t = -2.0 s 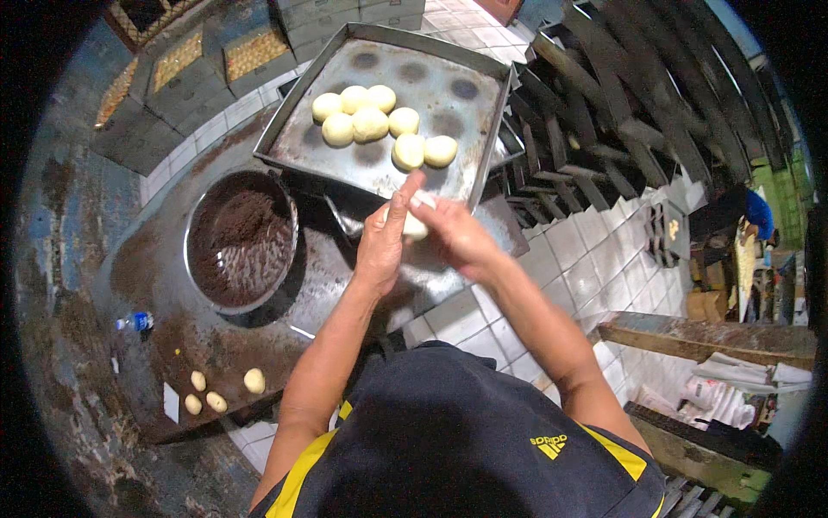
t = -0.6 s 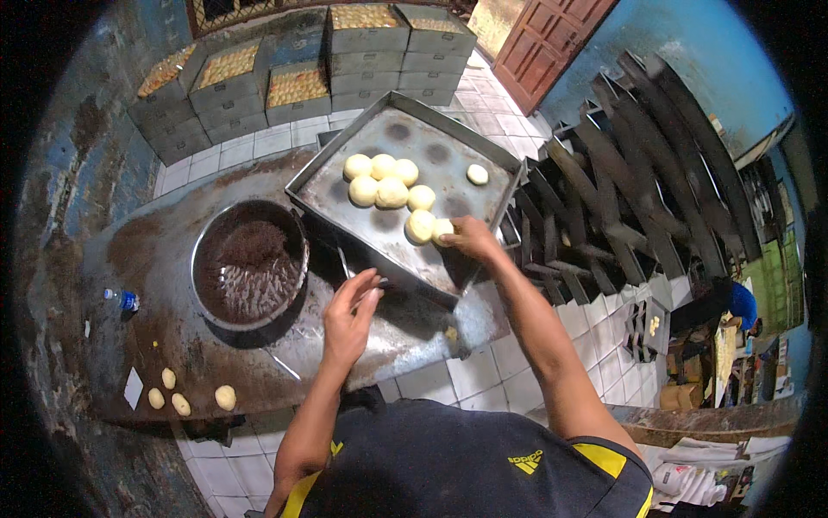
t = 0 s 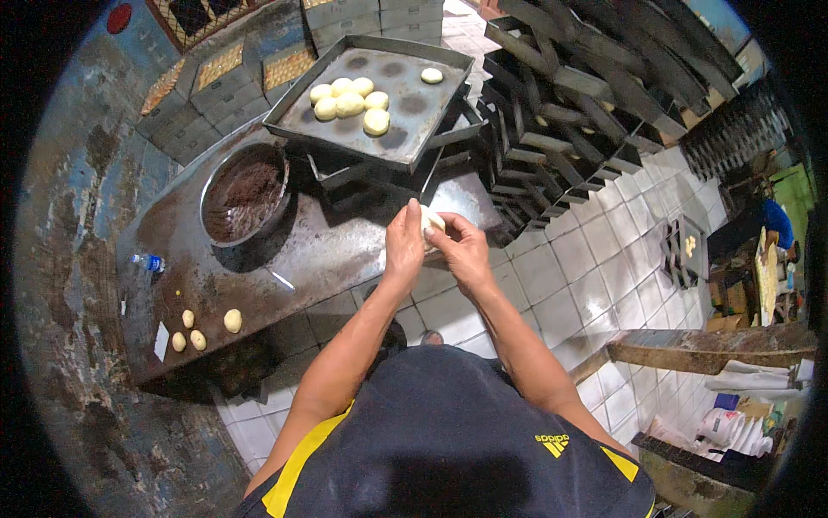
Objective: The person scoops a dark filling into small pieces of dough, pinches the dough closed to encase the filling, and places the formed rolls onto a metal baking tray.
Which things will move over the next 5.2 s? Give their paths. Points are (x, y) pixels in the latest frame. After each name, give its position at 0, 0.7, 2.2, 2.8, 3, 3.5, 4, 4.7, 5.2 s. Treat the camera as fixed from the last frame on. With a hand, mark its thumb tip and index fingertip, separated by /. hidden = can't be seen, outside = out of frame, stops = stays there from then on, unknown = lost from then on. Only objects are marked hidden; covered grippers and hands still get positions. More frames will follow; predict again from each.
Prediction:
pale dough ball: (431, 223) (412, 249) (299, 305) (197, 278) (195, 251) (200, 247) (208, 266) (255, 261) (318, 289)
metal spoon: (281, 278) (281, 278) (281, 278) (255, 242) (283, 198) (249, 221) (247, 265) (262, 278) (262, 278)
left hand: (413, 201)/(428, 222) (423, 262)/(422, 249) (312, 297)/(313, 288) (216, 283)/(205, 270) (212, 256)/(198, 241) (215, 248)/(205, 240) (220, 268)/(211, 259) (265, 251)/(274, 243) (341, 292)/(343, 263)
right hand: (426, 231)/(425, 222) (449, 233)/(455, 214) (310, 299)/(306, 288) (252, 243)/(257, 243) (276, 202)/(281, 202) (238, 219)/(245, 222) (244, 269)/(239, 260) (271, 261)/(277, 236) (347, 276)/(355, 250)

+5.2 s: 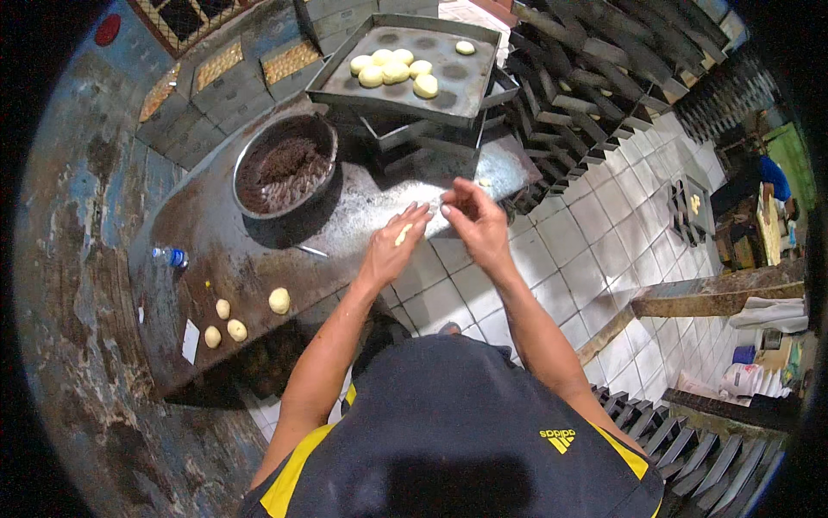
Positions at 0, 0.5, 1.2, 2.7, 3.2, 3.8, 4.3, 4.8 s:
pale dough ball: (404, 234) (424, 195) (457, 74) (452, 69) stops
pale dough ball: (426, 85) (426, 85) (426, 85) (440, 200) (440, 219) (351, 288) (260, 289) (231, 232)
metal spoon: (309, 250) (309, 250) (309, 250) (309, 250) (309, 250) (309, 250) (287, 259) (308, 191)
left hand: (430, 234)/(423, 210) (401, 170)/(426, 164) (365, 111)/(364, 98) (418, 217)/(414, 220) (454, 231)/(442, 208) (369, 288)/(351, 277) (274, 283)/(262, 276) (242, 229)/(230, 222)
right hand: (438, 215)/(442, 190) (421, 195)/(434, 173) (453, 76)/(462, 69) (441, 208)/(439, 200) (486, 184)/(489, 176) (365, 243)/(362, 237) (305, 259)/(307, 260) (310, 194)/(310, 194)

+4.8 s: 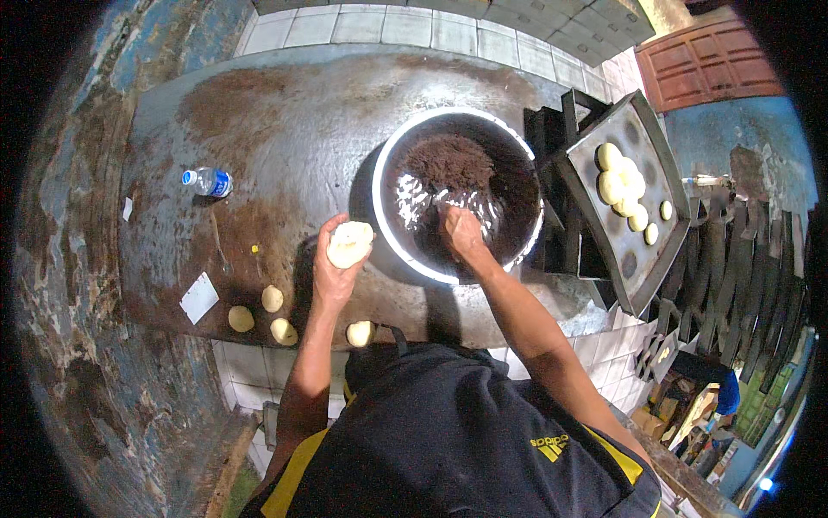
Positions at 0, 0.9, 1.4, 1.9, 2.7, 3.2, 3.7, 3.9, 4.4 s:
pale dough ball: (349, 243) (328, 244) (359, 249) (378, 278) (536, 373) (562, 387) (621, 324) (636, 260) (630, 259)
metal spoon: (444, 207) (435, 225) (396, 238) (414, 268) (456, 326) (456, 326) hidden hidden hidden
left hand: (369, 248)/(350, 220) (343, 252)/(329, 232) (373, 255)/(357, 233) (392, 293)/(379, 262) (543, 375)/(554, 344) (573, 380)/(573, 354) (631, 306)/(629, 291) (622, 286)/(621, 257) (583, 267)/(585, 251)
right hand: (446, 215)/(443, 210) (434, 234)/(434, 231) (421, 259)/(413, 254) (416, 281)/(422, 255) (544, 373)/(543, 361) (581, 386)/(593, 363) (631, 305)/(620, 301) (628, 257)/(644, 245) (637, 225)/(629, 228)

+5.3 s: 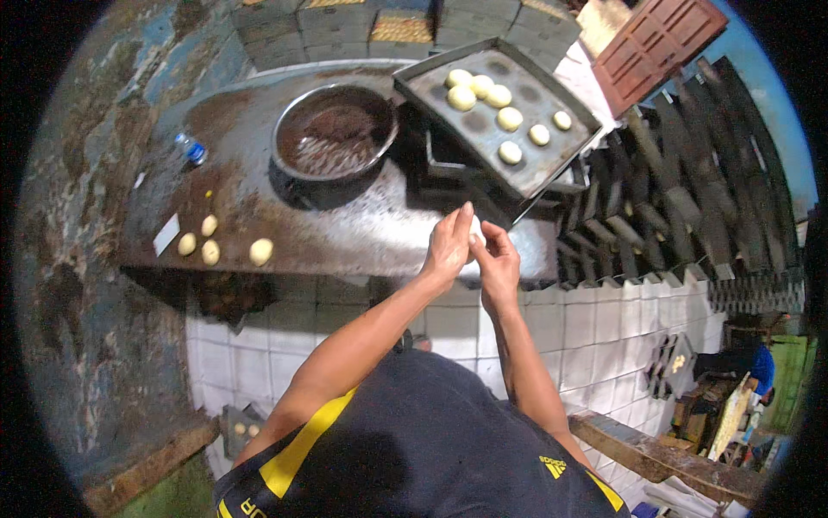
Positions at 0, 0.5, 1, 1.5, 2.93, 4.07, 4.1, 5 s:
pale dough ball: (475, 231) (333, 284) (243, 224) (239, 170) (293, 210) (409, 271) (406, 263) (523, 64)
metal spoon: hidden hidden (300, 214) (278, 206) (271, 196) (322, 224) (322, 224) hidden
left hand: (463, 205)/(465, 227) (345, 283)/(344, 270) (257, 229)/(248, 214) (250, 174)/(244, 160) (296, 223)/(290, 196) (431, 275)/(434, 261) (427, 264)/(431, 255) (403, 120)/(407, 107)
right hand: (468, 238)/(468, 230) (333, 266)/(332, 258) (314, 229)/(317, 230) (302, 229)/(303, 224) (293, 198)/(297, 175) (427, 273)/(427, 249) (431, 262)/(433, 238) (514, 61)/(527, 61)

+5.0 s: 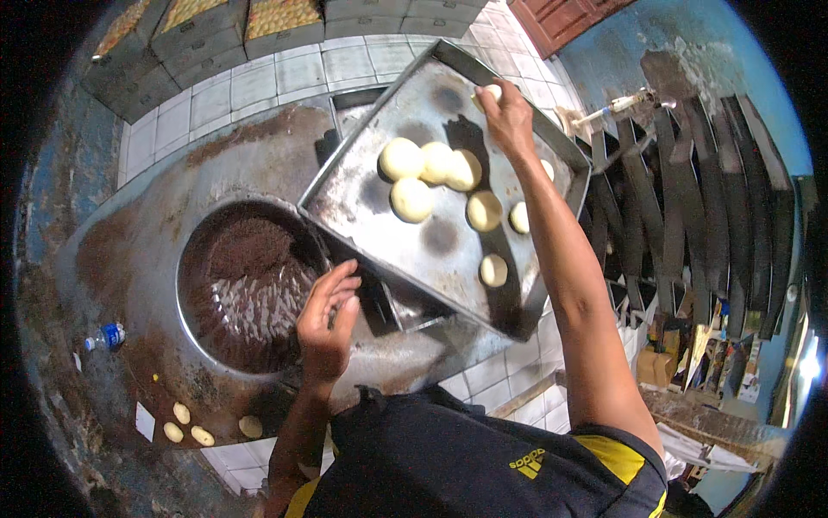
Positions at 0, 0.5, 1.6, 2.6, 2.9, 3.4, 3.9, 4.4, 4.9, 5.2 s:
pale dough ball: (490, 93) (437, 101) (448, 97) stops
pale dough ball: (463, 170) (463, 170) (498, 370) (230, 446) (199, 390) (192, 367) (218, 346) (255, 394) (402, 437) (450, 446)
metal spoon: hidden hidden hidden (278, 357) (275, 287) (264, 286) (252, 343) (296, 404) (279, 398) (279, 398)
left hand: (353, 300)/(347, 265) (305, 300)/(303, 273) (492, 368)/(493, 372) (247, 439)/(224, 428) (216, 385)/(197, 373) (207, 361)/(189, 348) (223, 347)/(204, 333) (283, 400)/(259, 380) (417, 436)/(398, 404) (454, 442)/(456, 399)
right hand: (478, 93)/(494, 86) (432, 85)/(436, 72) (498, 391)/(497, 374) (284, 378)/(282, 368) (273, 316)/(268, 302) (261, 298)/(261, 297) (270, 385)/(247, 374) (283, 419)/(249, 409) (409, 428)/(402, 413) (479, 446)/(489, 430)

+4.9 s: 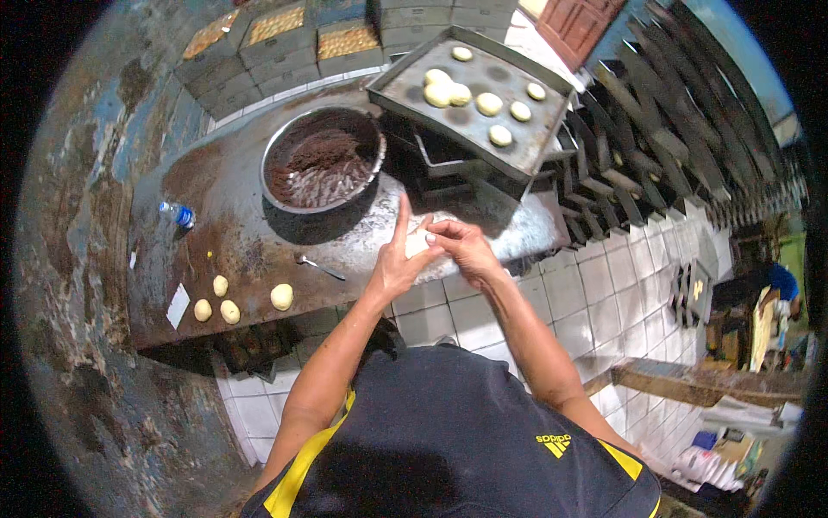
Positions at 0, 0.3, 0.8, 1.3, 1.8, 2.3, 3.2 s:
pale dough ball: (419, 242) (467, 248) (481, 172) (496, 75) stops
pale dough ball: (489, 104) (489, 104) (489, 104) (489, 104) (489, 104) (490, 113) (359, 307)
left hand: (434, 242)/(418, 201) (466, 225)/(472, 210) (472, 147)/(486, 156) (389, 126)/(388, 117) (381, 134)/(383, 125) (449, 143)/(446, 137) (368, 293)/(363, 286)
right hand: (428, 240)/(424, 233) (492, 238)/(500, 217) (480, 165)/(465, 166) (491, 80)/(500, 72) (485, 65)/(494, 54) (494, 117)/(496, 113) (364, 289)/(354, 285)

